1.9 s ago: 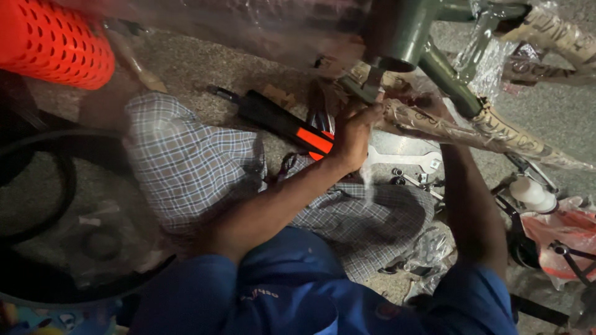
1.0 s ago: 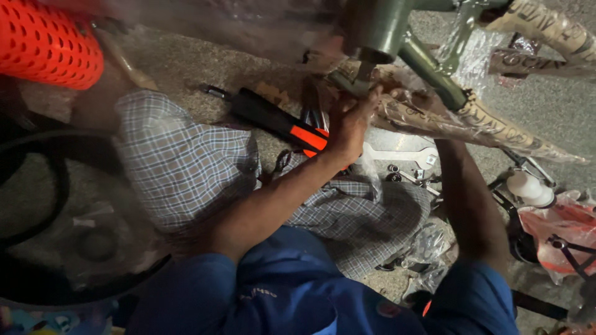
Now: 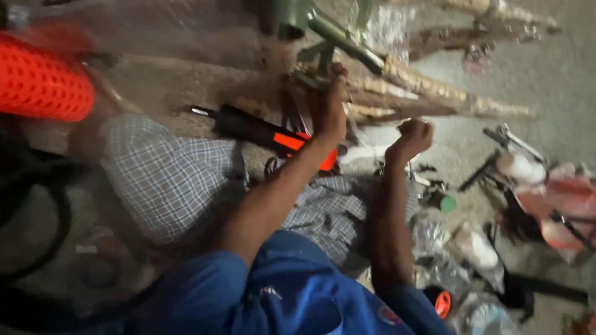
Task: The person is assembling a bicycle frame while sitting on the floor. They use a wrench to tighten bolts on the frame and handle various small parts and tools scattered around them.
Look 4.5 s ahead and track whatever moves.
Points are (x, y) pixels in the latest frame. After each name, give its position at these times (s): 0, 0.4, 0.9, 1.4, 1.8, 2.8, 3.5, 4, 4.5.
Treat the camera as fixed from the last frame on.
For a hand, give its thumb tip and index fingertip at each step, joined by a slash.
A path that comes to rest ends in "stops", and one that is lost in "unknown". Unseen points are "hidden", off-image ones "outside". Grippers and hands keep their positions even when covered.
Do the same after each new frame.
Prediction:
left hand: (340, 79)/(341, 71) (331, 72)/(333, 65) (310, 109)/(299, 79) (309, 103)/(313, 73) (310, 99)/(314, 74) (314, 102)/(315, 76) (316, 101)/(316, 79) (320, 96)/(319, 71) (314, 98)/(314, 75)
right hand: (418, 120)/(406, 124) (350, 117)/(353, 110) (346, 79)/(347, 86) (343, 103)/(346, 93) (337, 87)/(341, 87) (344, 88)/(338, 91) (341, 100)/(339, 94) (338, 89)/(343, 94) (336, 99)/(334, 89)

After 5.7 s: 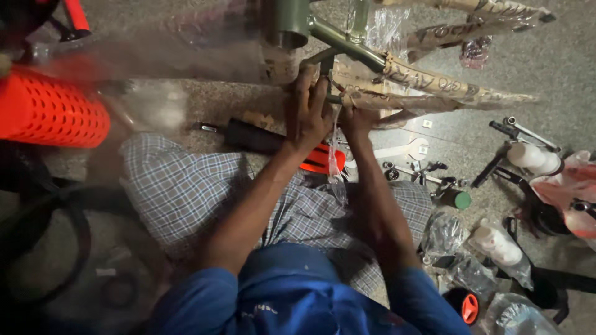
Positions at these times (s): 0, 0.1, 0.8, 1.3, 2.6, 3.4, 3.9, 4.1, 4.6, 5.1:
left hand: (328, 102)/(323, 78) (328, 101)/(326, 77) (323, 99)/(313, 68) (323, 95)/(327, 69) (323, 97)/(329, 73) (318, 102)/(330, 77) (321, 100)/(330, 79) stops
right hand: (344, 96)/(346, 99) (345, 102)/(347, 99) (348, 101)/(351, 88) (355, 90)/(354, 91) (345, 87)/(349, 88) (345, 103)/(342, 101) (344, 94)/(350, 92) (343, 103)/(349, 98) (343, 103)/(344, 105) (346, 114)/(350, 107)

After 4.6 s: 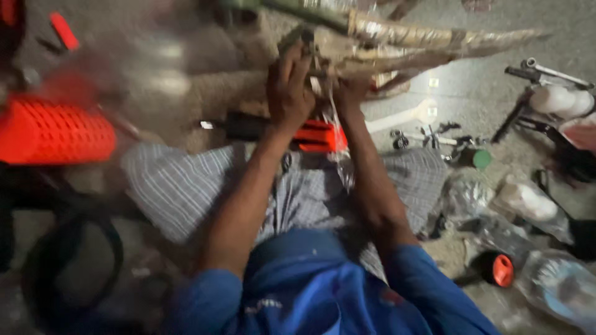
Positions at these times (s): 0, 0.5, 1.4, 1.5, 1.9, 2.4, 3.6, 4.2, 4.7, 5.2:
metal brake caliper: (440, 137) (440, 137) (440, 137) (440, 137) (440, 137) (468, 123) (286, 166) (283, 151) (285, 152) (296, 159)
left hand: (297, 82)/(306, 57) (304, 78)/(308, 57) (350, 89)/(345, 69) (344, 80)/(342, 62) (327, 64)/(328, 48) (269, 127)/(267, 119) (280, 131)/(290, 133) (271, 139)/(286, 144) (287, 139)/(300, 139) (301, 164)/(306, 165)
right hand: (334, 76)/(336, 79) (335, 87)/(338, 79) (396, 121)/(407, 111) (452, 120)/(458, 120) (452, 140)/(461, 147) (471, 136)/(474, 139) (314, 175)/(304, 156) (293, 179)/(292, 174) (306, 143)/(303, 154) (308, 167)/(308, 181)

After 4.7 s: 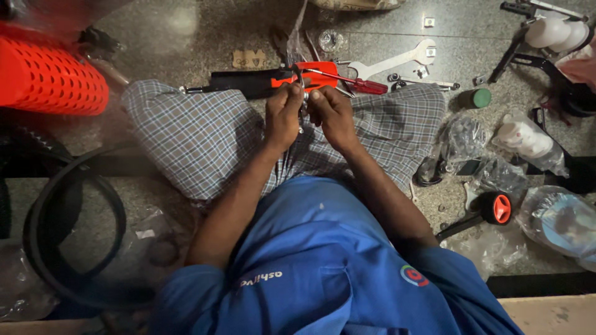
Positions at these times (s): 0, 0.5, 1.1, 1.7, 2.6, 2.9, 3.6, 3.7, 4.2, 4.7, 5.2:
metal brake caliper: (303, 96) (315, 102) (317, 103) (289, 109) (277, 104) (275, 105) (307, 96) (311, 94) (323, 95) (323, 98) (319, 92)
small steel spanner: (343, 92) (343, 92) (343, 92) (343, 92) hidden hidden (327, 122) (325, 120) (328, 115) (347, 97) (347, 97)
left hand: (297, 87)/(309, 89) (313, 115)/(316, 118) (313, 113)/(313, 120) (290, 104)/(300, 104) (269, 93)/(278, 89) (273, 93)/(282, 91) (299, 94)/(307, 104) (300, 100)/(314, 92) (315, 99)/(326, 92) (322, 91)/(328, 96) (322, 94)/(325, 91)
right hand: (316, 93)/(312, 106) (318, 120)/(317, 135) (322, 125)/(327, 134) (306, 121)/(296, 106) (319, 107)/(327, 99) (322, 103)/(326, 96) (333, 128)/(323, 128) (331, 127)/(322, 129) (334, 127)/(327, 131) (368, 96)/(364, 95) (336, 95)/(333, 100)

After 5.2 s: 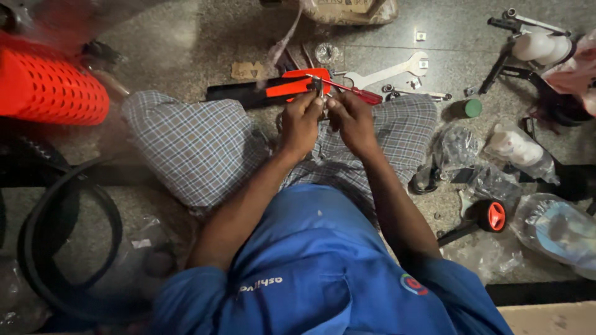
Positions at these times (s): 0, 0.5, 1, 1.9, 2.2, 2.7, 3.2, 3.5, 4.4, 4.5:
metal brake caliper: (318, 98) (313, 97) (308, 98) (302, 100) (298, 98) (289, 93) (288, 92) (293, 93) (298, 94) (298, 93)
left hand: (320, 101)/(323, 97) (313, 103)/(315, 103) (305, 95)/(307, 89) (298, 98)/(301, 93) (294, 97)/(297, 93) (286, 93)/(290, 86) (286, 91)/(290, 84) (291, 92)/(295, 88) (298, 95)/(299, 89) (297, 94)/(298, 87)
right hand: (334, 102)/(331, 106) (325, 103)/(322, 101) (321, 99)/(315, 93) (315, 102)/(309, 98) (308, 99)/(303, 96) (303, 98)/(299, 91) (293, 102)/(291, 93) (297, 102)/(295, 96) (302, 103)/(301, 96) (302, 103)/(301, 96)

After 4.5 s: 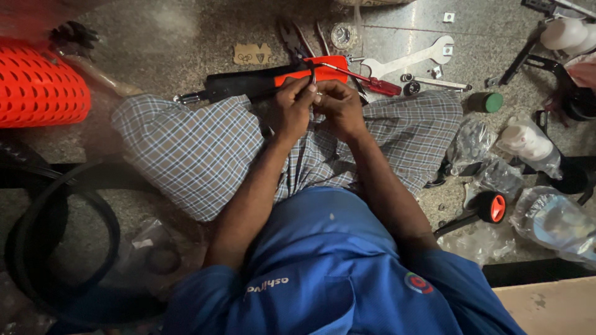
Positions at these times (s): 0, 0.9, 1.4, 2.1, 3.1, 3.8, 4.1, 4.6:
black and orange mudguard: (268, 80) (268, 80) (268, 80) (308, 53) outside outside outside outside
metal brake caliper: (313, 86) (309, 85) (299, 80) (295, 67) (348, 52) (326, 48) (339, 36) (340, 57)
left hand: (314, 87)/(314, 79) (310, 86)/(315, 81) (284, 73)/(294, 61) (278, 67)/(289, 52) (344, 47)/(355, 35) (323, 37)/(329, 28) (344, 12)/(351, 10) (349, 43)/(351, 48)
right hand: (317, 97)/(315, 88) (314, 94)/(314, 87) (327, 94)/(325, 110) (331, 60)/(330, 48) outside outside outside outside

